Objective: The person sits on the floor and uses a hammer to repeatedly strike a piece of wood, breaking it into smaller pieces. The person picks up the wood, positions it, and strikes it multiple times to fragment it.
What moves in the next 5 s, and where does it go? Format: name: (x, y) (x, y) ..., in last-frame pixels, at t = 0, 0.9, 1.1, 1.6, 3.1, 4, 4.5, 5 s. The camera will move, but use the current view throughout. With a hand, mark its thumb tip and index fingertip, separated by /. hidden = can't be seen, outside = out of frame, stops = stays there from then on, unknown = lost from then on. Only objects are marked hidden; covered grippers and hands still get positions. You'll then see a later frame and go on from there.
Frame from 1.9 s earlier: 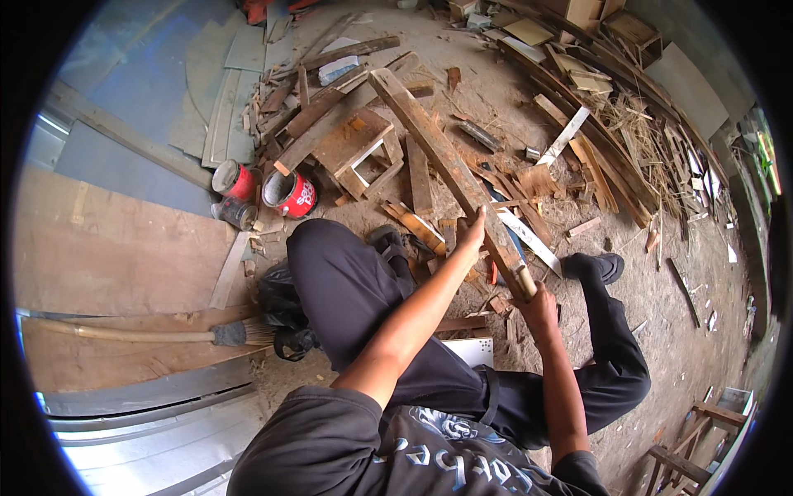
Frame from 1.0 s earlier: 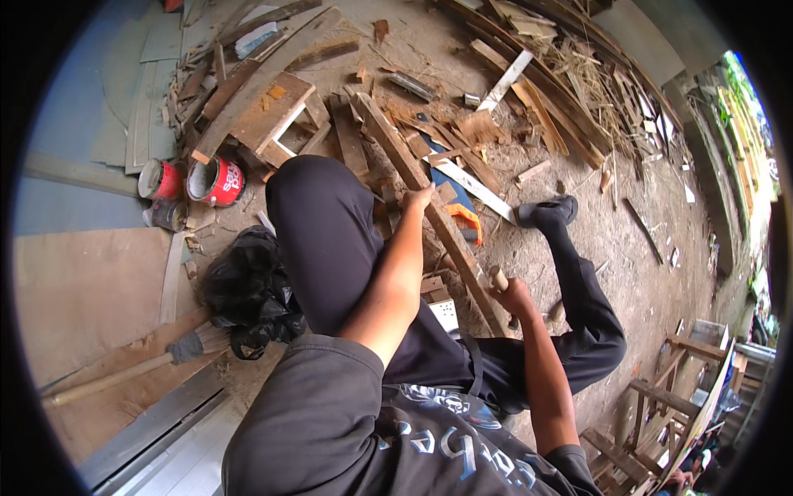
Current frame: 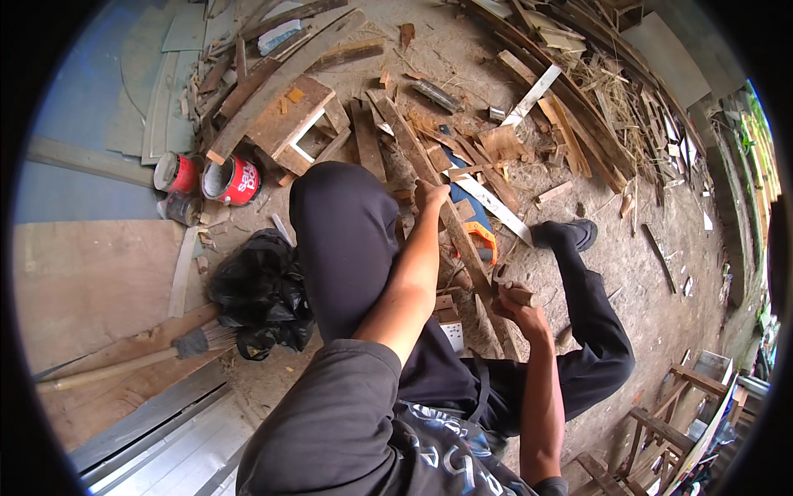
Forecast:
long weathered wooden beam: (446, 208) (461, 193) (470, 192) (474, 180) (456, 202) (426, 200) (423, 204) (422, 208)
claw hammer with wooden handle: (511, 293) (509, 277) (543, 253) (449, 62) (440, 98) (527, 237) (500, 254) (482, 220)
left hand: (446, 190)/(423, 184) (444, 160)/(452, 164) (461, 157)/(454, 165) (450, 159)/(457, 158) (414, 179)/(451, 180) (382, 168)/(410, 168) (370, 166)/(403, 161) (374, 168)/(399, 155)
right hand: (504, 293)/(504, 289) (503, 282)/(511, 264) (560, 224)/(550, 227) outside/(425, 24) (408, 25)/(425, 59) (580, 216)/(563, 243) (487, 197)/(499, 222) (462, 156)/(468, 189)

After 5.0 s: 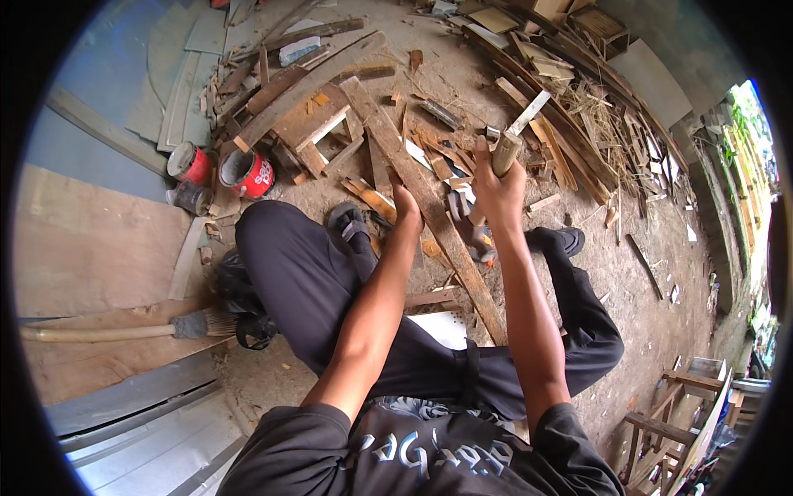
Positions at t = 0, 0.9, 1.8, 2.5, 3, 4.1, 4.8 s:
claw hammer with wooden handle: (487, 196) (440, 151) (432, 128) (438, 140) (434, 131) (437, 144) (467, 188)
left hand: (388, 166)/(408, 160) (394, 171)/(417, 178) (401, 173)/(430, 174) (402, 175)/(431, 176) (402, 176)/(428, 180) (395, 187)/(412, 177) (399, 185)/(430, 183)
right hand: (471, 143)/(475, 173) (428, 90)/(432, 120) (398, 65)/(413, 91) (414, 72)/(425, 97) (413, 64)/(423, 92) (464, 146)/(449, 157) (466, 183)/(471, 183)

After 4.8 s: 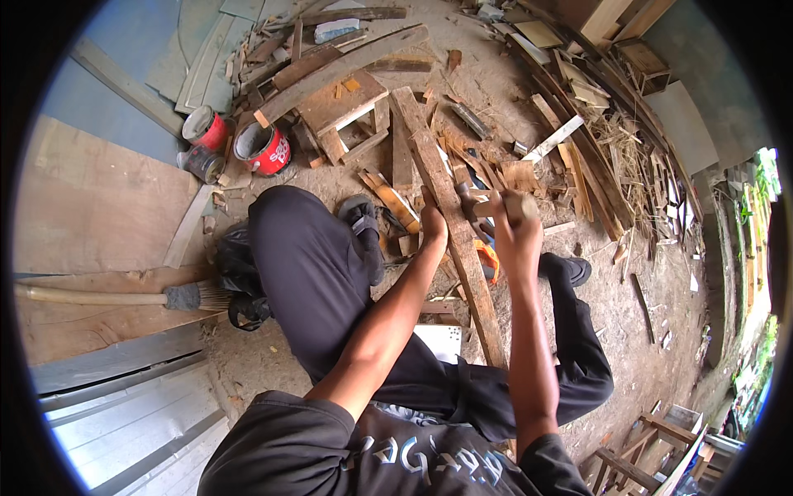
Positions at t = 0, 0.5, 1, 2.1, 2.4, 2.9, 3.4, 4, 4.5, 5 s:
long weathered wooden beam: (454, 217) (457, 215) (450, 215) (460, 229) (453, 229) (458, 233) (458, 230) (454, 233) (467, 232) (466, 221)
claw hammer with wooden handle: (489, 208) (531, 195) (525, 134) (475, 174) (516, 171) (522, 188) (512, 226) (526, 232) (489, 168) (460, 110)
left hand: (418, 187)/(449, 190) (424, 186)/(454, 189) (410, 187)/(448, 188) (419, 196)/(455, 200) (418, 196)/(450, 197) (423, 197)/(452, 196) (422, 192)/(457, 189) (427, 197)/(460, 199) (435, 198)/(470, 207) (435, 202)/(470, 205)
right hand: (490, 203)/(495, 203) (550, 146)/(544, 157) (561, 52)/(554, 81) (492, 136)/(484, 145) (554, 137)/(555, 146) (570, 156)/(569, 178) (543, 201)/(543, 216) (563, 204)/(556, 219) (493, 104)/(499, 126) (428, 43)/(435, 54)

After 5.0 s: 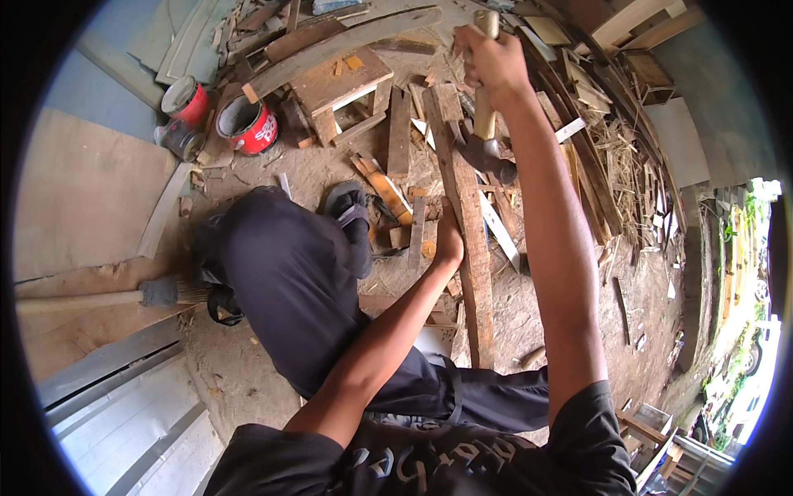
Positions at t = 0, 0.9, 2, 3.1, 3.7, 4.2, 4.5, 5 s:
long weathered wooden beam: (467, 221) (458, 219) (457, 223) (436, 226) (438, 222) (472, 212) (576, 123) hidden
claw hammer with wooden handle: (484, 109) (514, 169) (487, 143) (528, 307) (481, 289) (508, 300) (594, 275) (637, 288)
left hand: (437, 199)/(471, 204) (421, 188)/(457, 200) (424, 190)/(456, 199) (406, 177)/(426, 183) (407, 172)/(430, 176) (438, 138)/(465, 146) outside unknown
right hand: (461, 31)/(466, 44) (524, 90)/(526, 118) (506, 112)/(509, 134) (544, 288)/(531, 294) (492, 280)/(481, 289) (506, 294)/(503, 299) (589, 288)/(583, 280) (624, 312)/(623, 290)

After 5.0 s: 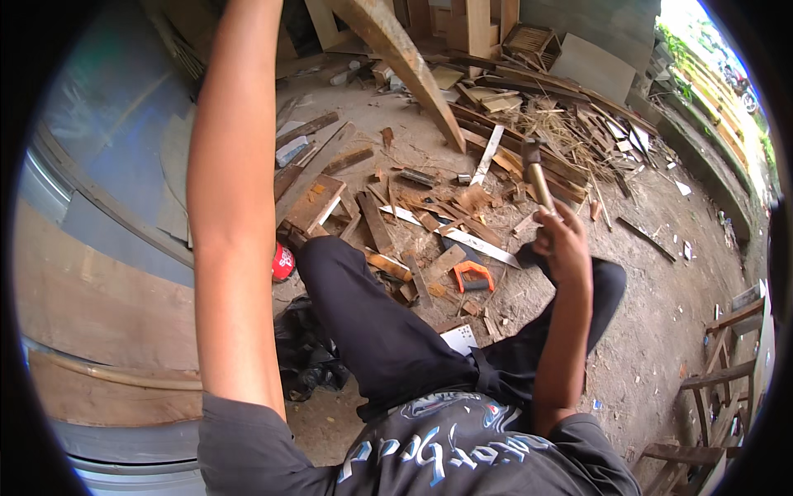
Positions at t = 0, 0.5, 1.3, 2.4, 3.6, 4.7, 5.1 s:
long weathered wooden beam: (378, 27) (339, 69) (368, 203) (427, 145) (420, 132) (419, 174) (414, 162)
claw hammer with wooden handle: (541, 188) (489, 245) (418, 202) (489, 236) (471, 206) (478, 237) (473, 202)
right hand: (543, 210)/(539, 200) (480, 263)/(476, 268) (410, 175)/(406, 180) (459, 255)/(469, 253) (456, 233)/(469, 201) (478, 262)/(490, 261) (475, 231)/(489, 231)

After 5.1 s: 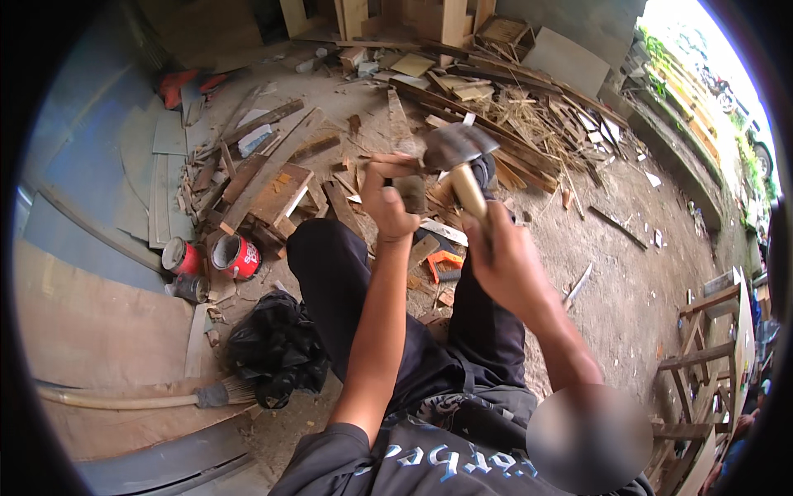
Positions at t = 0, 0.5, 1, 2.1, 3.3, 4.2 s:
long weathered wooden beam: (401, 143) (409, 141) (427, 144) (303, 158) (352, 192) (382, 205)
claw hammer with wooden handle: (468, 188) (503, 170) (503, 170) (341, 162) (374, 268) (422, 254)
left hand: (392, 185)/(409, 164) (408, 180)/(423, 163) (403, 184)/(419, 170) (204, 239)/(237, 202) (302, 314)/(314, 286) (383, 266)/(387, 273)
right hand: (471, 220)/(485, 220) (491, 211)/(506, 207) (482, 209)/(494, 210) (354, 189)/(363, 157) (389, 287)/(389, 268) (432, 267)/(435, 261)

